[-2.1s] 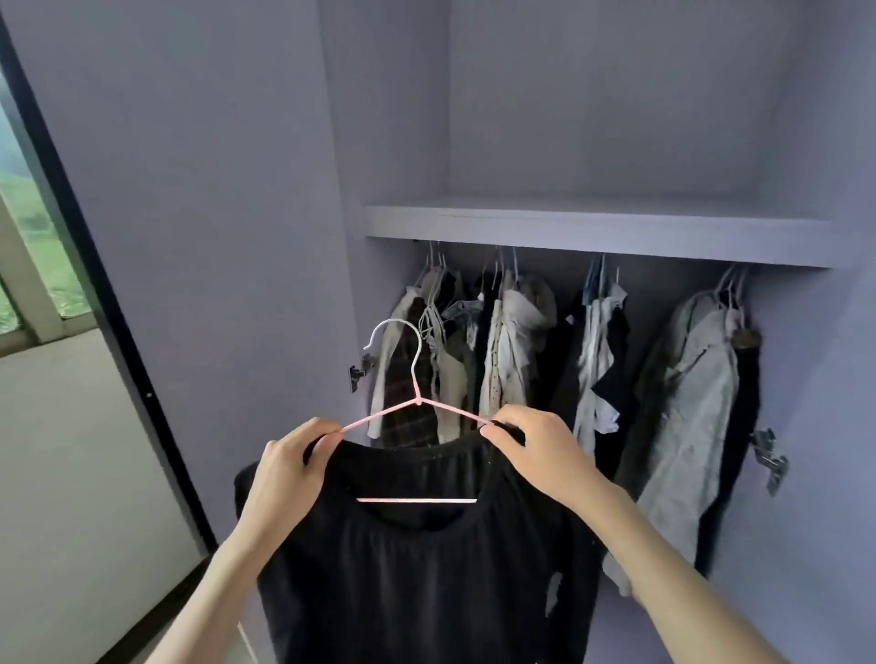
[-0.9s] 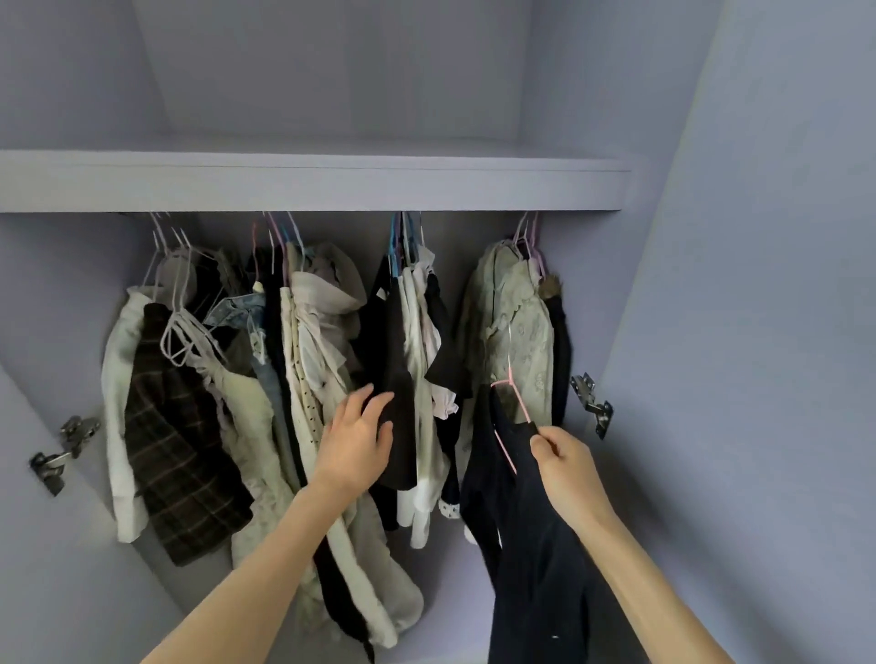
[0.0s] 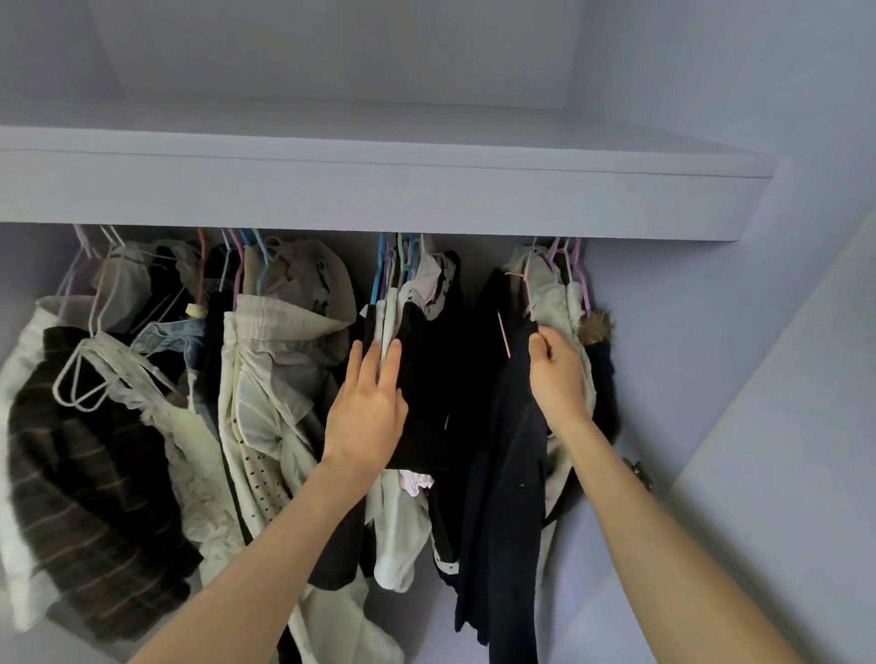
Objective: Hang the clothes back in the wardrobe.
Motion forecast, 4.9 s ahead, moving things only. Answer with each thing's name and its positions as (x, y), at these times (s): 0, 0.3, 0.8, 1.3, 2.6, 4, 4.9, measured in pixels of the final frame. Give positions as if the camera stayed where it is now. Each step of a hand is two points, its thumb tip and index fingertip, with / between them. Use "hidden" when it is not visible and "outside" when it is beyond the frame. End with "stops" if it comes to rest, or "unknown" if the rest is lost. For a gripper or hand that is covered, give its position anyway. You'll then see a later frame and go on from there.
black long-sleeved top on pink hanger: (504, 459) (502, 419) (508, 409) (517, 411) hidden hidden hidden
bunch of black and white shirts on hangers: (400, 418) (395, 412) (402, 412) (398, 416) (368, 522) stops
left hand: (391, 398)/(390, 345) (390, 396)/(392, 343) (390, 397)/(392, 345) (383, 393)/(385, 342) outside unknown
right hand: (541, 332)/(532, 324) (542, 320)/(534, 311) (558, 305)/(550, 322) (571, 318)/(574, 303) outside unknown

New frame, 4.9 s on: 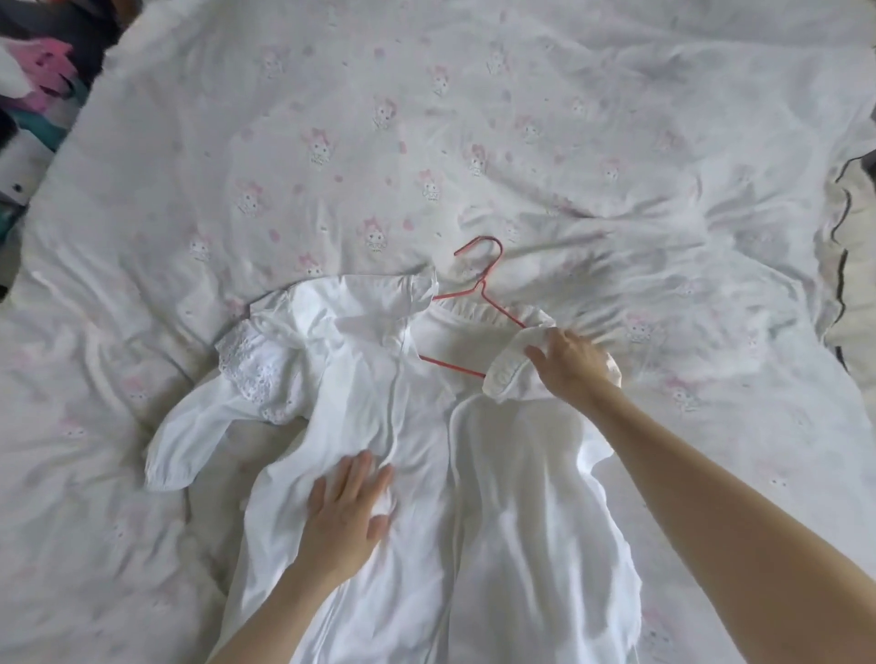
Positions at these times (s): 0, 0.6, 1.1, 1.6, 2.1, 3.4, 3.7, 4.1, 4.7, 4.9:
white dress on red hanger: (438, 493) (481, 514) hidden hidden hidden hidden hidden hidden hidden hidden
left hand: (378, 546)/(388, 482) (394, 425)/(398, 376) unknown
right hand: (534, 343)/(551, 334) (739, 417)/(739, 428) unknown

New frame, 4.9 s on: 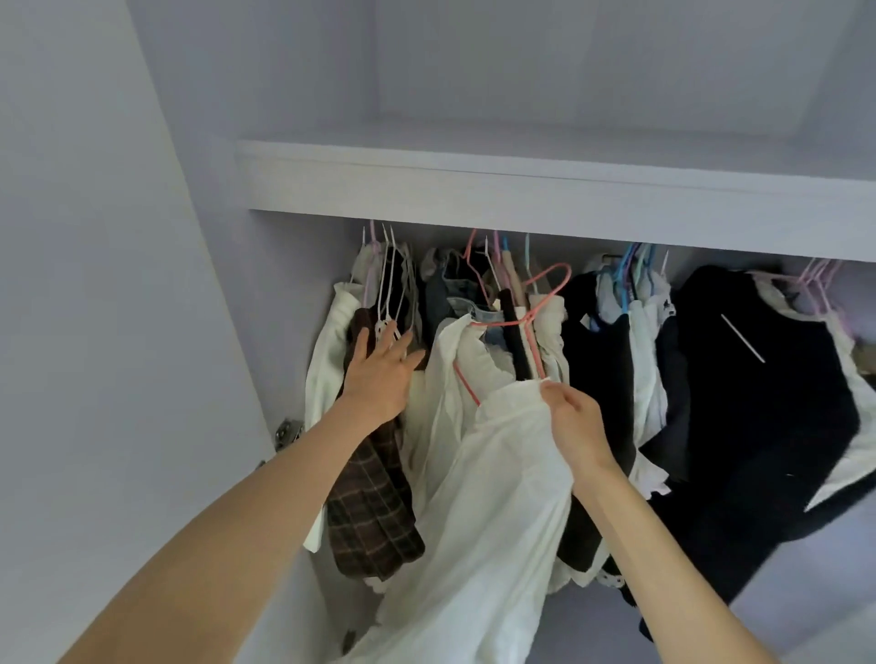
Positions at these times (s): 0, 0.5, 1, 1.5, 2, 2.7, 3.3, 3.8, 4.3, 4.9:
white dress on red hanger: (479, 513) (483, 493) (454, 460) (415, 435) (408, 452) (397, 423) (391, 423) (397, 409) stops
bunch of cream trousers and jeans on hangers: (527, 335) (527, 335) (527, 335) (527, 335) (527, 335) (527, 335) (527, 335) (520, 412) (513, 394) (520, 390)
bunch with plaid skirt and white garments: (367, 465) (363, 464) (359, 460) (353, 465) (356, 465) (349, 473) (345, 474) (338, 462) stops
left hand: (405, 371)/(422, 338) (380, 355)/(389, 318) (366, 340)/(362, 307) (369, 339)/(370, 312) (370, 339)/(367, 323) (350, 346)/(341, 318) (342, 353)/(333, 316) (429, 372)/(422, 338) (472, 284)/(441, 260) (511, 281)/(517, 248)
right hand: (543, 382)/(525, 397) (510, 381)/(508, 408) (423, 293)/(416, 311) (416, 278)/(411, 300) (386, 292)/(382, 312) (365, 244)/(377, 237) (356, 266)/(370, 246) (487, 314)/(488, 293) (514, 273)/(527, 254) (523, 265)/(518, 251)

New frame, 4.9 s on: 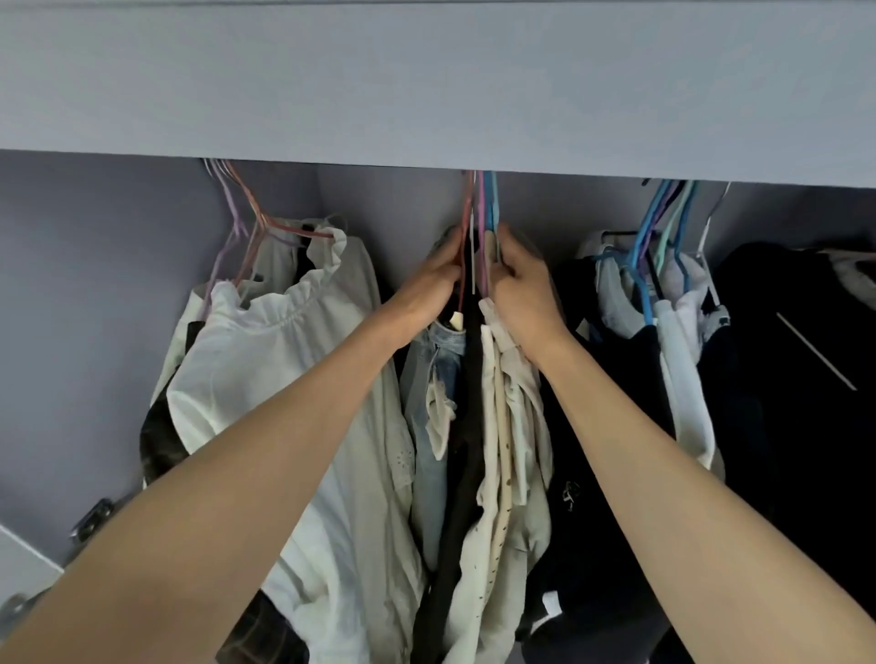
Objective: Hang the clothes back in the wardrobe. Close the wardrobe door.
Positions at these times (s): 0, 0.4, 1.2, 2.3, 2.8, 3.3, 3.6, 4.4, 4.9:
bunch of black and white shirts on hangers: (643, 418) (643, 418) (625, 468) (665, 469) (662, 478) (648, 523) stops
bunch of cream trousers and jeans on hangers: (479, 438) (475, 442) (481, 540) stops
wardrobe door with long black handle: (20, 575) (20, 575) (20, 575) (20, 575) (20, 575) (20, 575) (20, 575) outside hidden
left hand: (466, 273)/(476, 224) (454, 252)/(456, 217) (679, 362)/(645, 318) (744, 365)/(731, 332) (740, 387)/(705, 328) (690, 643)/(718, 498) outside unknown
right hand: (483, 249)/(477, 227) (487, 255)/(491, 226) (724, 372)/(725, 336) (758, 384)/(750, 332) (771, 385)/(756, 342) outside unknown

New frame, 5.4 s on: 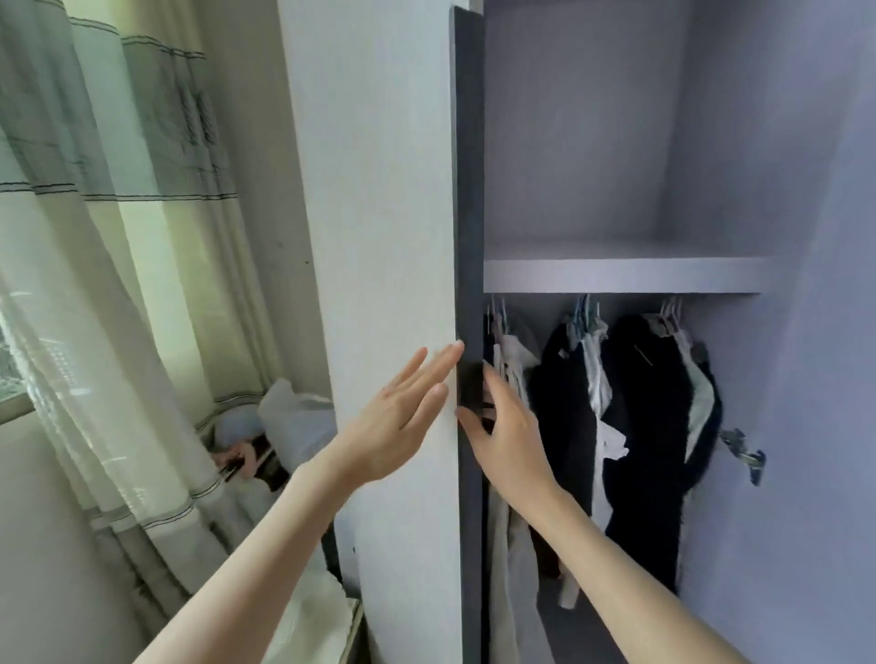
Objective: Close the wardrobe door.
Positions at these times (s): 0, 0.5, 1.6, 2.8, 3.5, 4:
wardrobe door with long black handle: (397, 329) (421, 273) (407, 289) stops
plain pale wardrobe door: (814, 397) (814, 397) (814, 397) outside (795, 261) (698, 206)
left hand: (449, 384)/(463, 342) (497, 321)/(503, 265) (574, 389)/(577, 347) outside (613, 371)/(595, 269) (563, 310)/(532, 243)
right hand: (451, 407)/(473, 356) (533, 348)/(547, 287) (686, 392)/(710, 340) outside (652, 339)/(655, 276) (588, 307)/(596, 264)

